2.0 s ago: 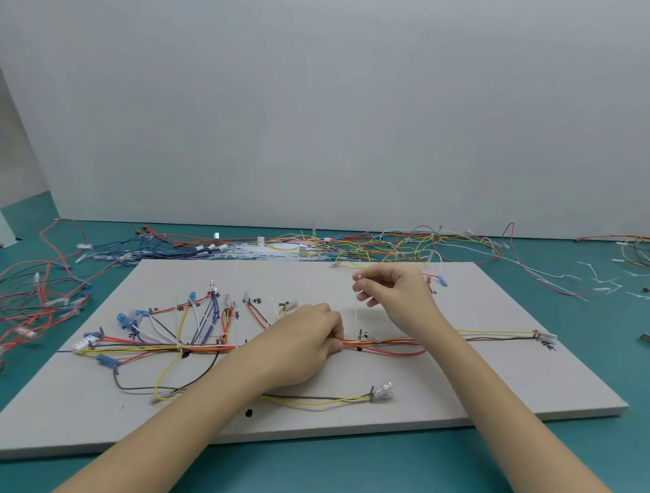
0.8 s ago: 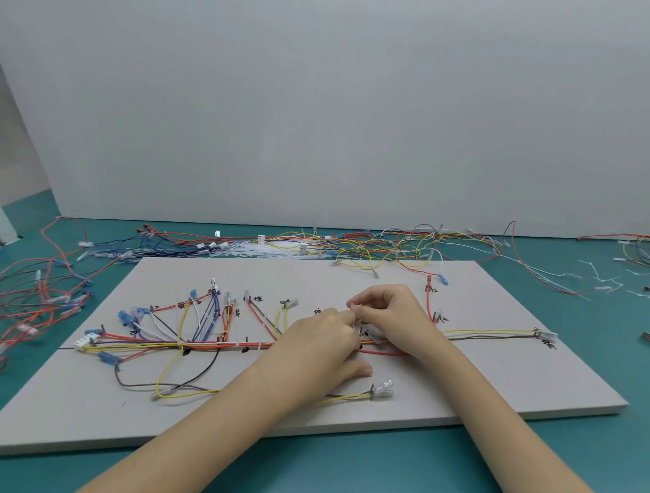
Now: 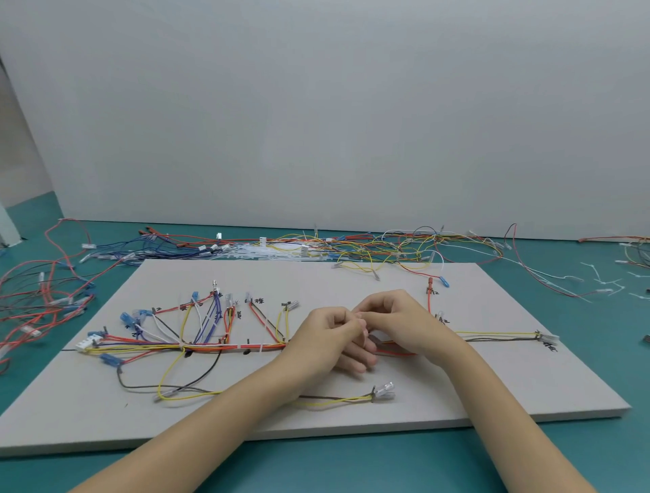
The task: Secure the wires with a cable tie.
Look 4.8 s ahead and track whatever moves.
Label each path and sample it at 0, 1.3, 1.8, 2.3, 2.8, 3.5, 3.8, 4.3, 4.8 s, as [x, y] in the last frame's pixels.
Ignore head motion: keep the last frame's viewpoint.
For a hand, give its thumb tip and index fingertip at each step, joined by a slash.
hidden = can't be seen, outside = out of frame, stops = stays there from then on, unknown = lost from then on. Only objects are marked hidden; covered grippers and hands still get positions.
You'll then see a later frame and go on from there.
white cable tie: [354, 318] [353, 326] [351, 325] [355, 326] [356, 327] [356, 327] [363, 327] [362, 327] [359, 333]
left hand: [366, 319]/[366, 337] [357, 331]/[345, 320] [356, 330]/[345, 320] [356, 332]/[345, 321] [356, 333]/[343, 321] [358, 325]/[351, 316] [361, 324]/[366, 325] [363, 323]/[365, 326] [356, 324]/[358, 327]
right hand: [354, 316]/[349, 322] [353, 317]/[350, 322] [354, 321]/[350, 327] [355, 320]/[350, 324] [353, 320]/[351, 329] [352, 321]/[352, 325] [357, 314]/[359, 322] [358, 312]/[359, 321] [353, 311]/[353, 310]

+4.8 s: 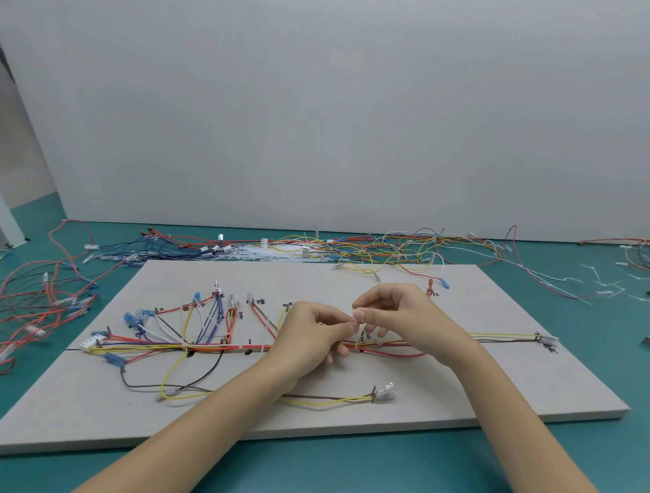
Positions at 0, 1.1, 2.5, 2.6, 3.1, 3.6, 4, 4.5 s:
left hand: [357, 324]/[359, 328] [359, 328]/[367, 331] [363, 339]/[362, 340] [368, 345]/[361, 346] [274, 251]/[269, 246] [284, 261]/[268, 275] stops
right hand: [354, 311]/[353, 310] [355, 319]/[360, 324] [349, 305]/[358, 324] [359, 280]/[355, 305] [366, 287]/[363, 306] [362, 295]/[360, 318] [360, 300]/[360, 322] [359, 303]/[360, 324]

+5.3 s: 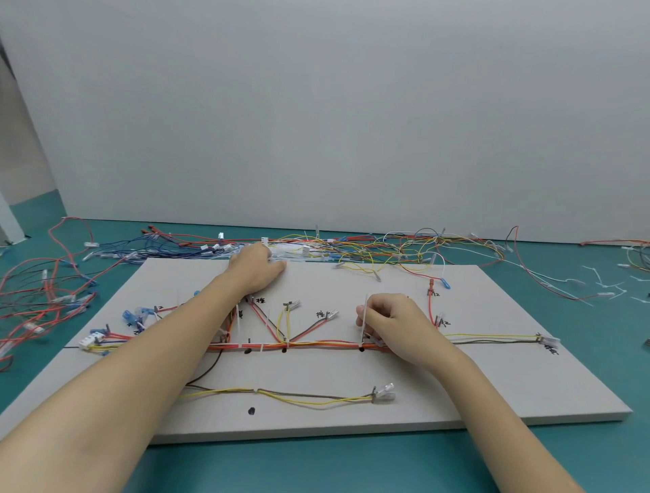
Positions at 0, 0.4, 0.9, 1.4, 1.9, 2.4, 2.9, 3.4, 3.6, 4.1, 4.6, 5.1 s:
white cable tie: hidden [266, 222] [244, 212] [314, 201] [372, 246] [353, 226] [370, 250] [366, 283] [363, 271] [364, 275] [430, 303] [429, 308]
white cable tie: hidden [257, 229] [253, 236] [312, 238] [359, 278] [379, 261] [377, 281] hidden hidden hidden hidden [349, 303]
left hand: [280, 260]/[264, 271] [245, 240]/[261, 231] [241, 242]/[251, 227] [301, 231]/[314, 222] [349, 274]/[368, 268] [336, 252]/[342, 246] [347, 267]/[347, 262] [356, 285]/[355, 289] [353, 285]/[354, 289] [363, 273]/[361, 273] [428, 349]/[412, 326] [417, 329]/[407, 332]
right hand: [360, 305]/[365, 328] [359, 306]/[365, 329] [360, 306]/[365, 328] [369, 279]/[361, 291] [357, 283]/[352, 294] [383, 280]/[379, 281] [371, 294]/[365, 299] [374, 271]/[358, 273] [382, 264]/[366, 267] [365, 275]/[362, 278] [436, 271]/[431, 274] [433, 284]/[427, 284]

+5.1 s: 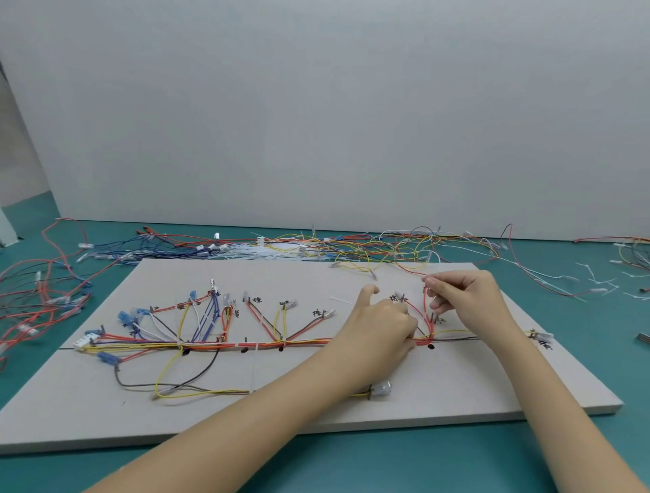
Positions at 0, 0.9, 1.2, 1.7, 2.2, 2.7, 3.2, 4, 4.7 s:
left hand: [413, 326]/[403, 329] [426, 349]/[420, 349] [444, 353]/[426, 341] [431, 328]/[426, 336] [421, 309]/[425, 317] [425, 315]/[431, 314] [423, 320]/[417, 303] [423, 318]/[413, 307] [422, 317]/[414, 307]
right hand: [429, 281]/[422, 282] [415, 312]/[410, 298] [417, 303]/[411, 301] [420, 301]/[414, 300] [423, 314]/[418, 309] [429, 318]/[422, 316] [429, 313]/[418, 307] [431, 318]/[416, 305] [427, 320]/[421, 307]

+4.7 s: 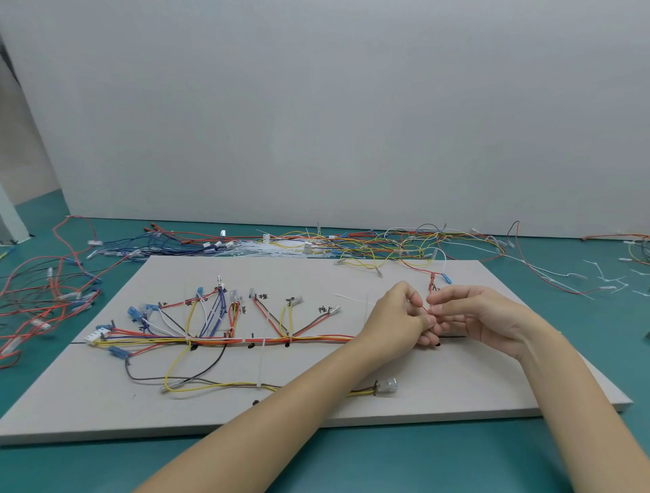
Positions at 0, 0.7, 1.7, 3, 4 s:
white cable tie: [427, 308] [425, 306] [436, 319] [431, 314] [433, 311]
left hand: [428, 314]/[419, 304] [429, 314]/[418, 306] [434, 314]/[433, 318] [433, 324]/[434, 330] [437, 318]/[433, 321]
right hand: [433, 317]/[427, 304] [433, 317]/[425, 305] [431, 315]/[435, 302] [424, 303]/[435, 313] [429, 275]/[435, 289]

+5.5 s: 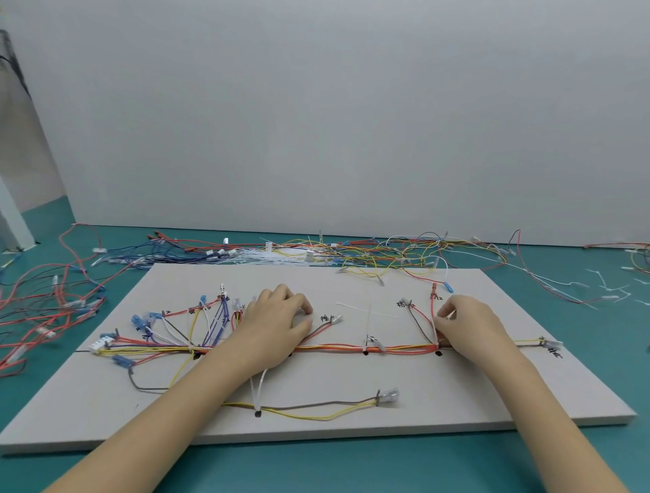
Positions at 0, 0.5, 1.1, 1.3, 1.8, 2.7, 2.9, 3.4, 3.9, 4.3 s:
red wire with terminal: [433, 304] [433, 299] [433, 292] [433, 292] [433, 292] [432, 298] [438, 279] [441, 284] [457, 285] [449, 282]
red and black wire pair with connector: [419, 319] [419, 319] [419, 319] [421, 319] [429, 314] [420, 318] [420, 318] [420, 318] [433, 311] [427, 308]
right hand: [437, 315]/[438, 319] [429, 309]/[439, 328] [427, 310]/[427, 318] [416, 308]/[420, 317] [420, 296]/[415, 296] [427, 307]/[436, 316] [435, 302]/[440, 306] [435, 322]/[434, 325] [437, 324]/[440, 320] [438, 325]/[446, 318]

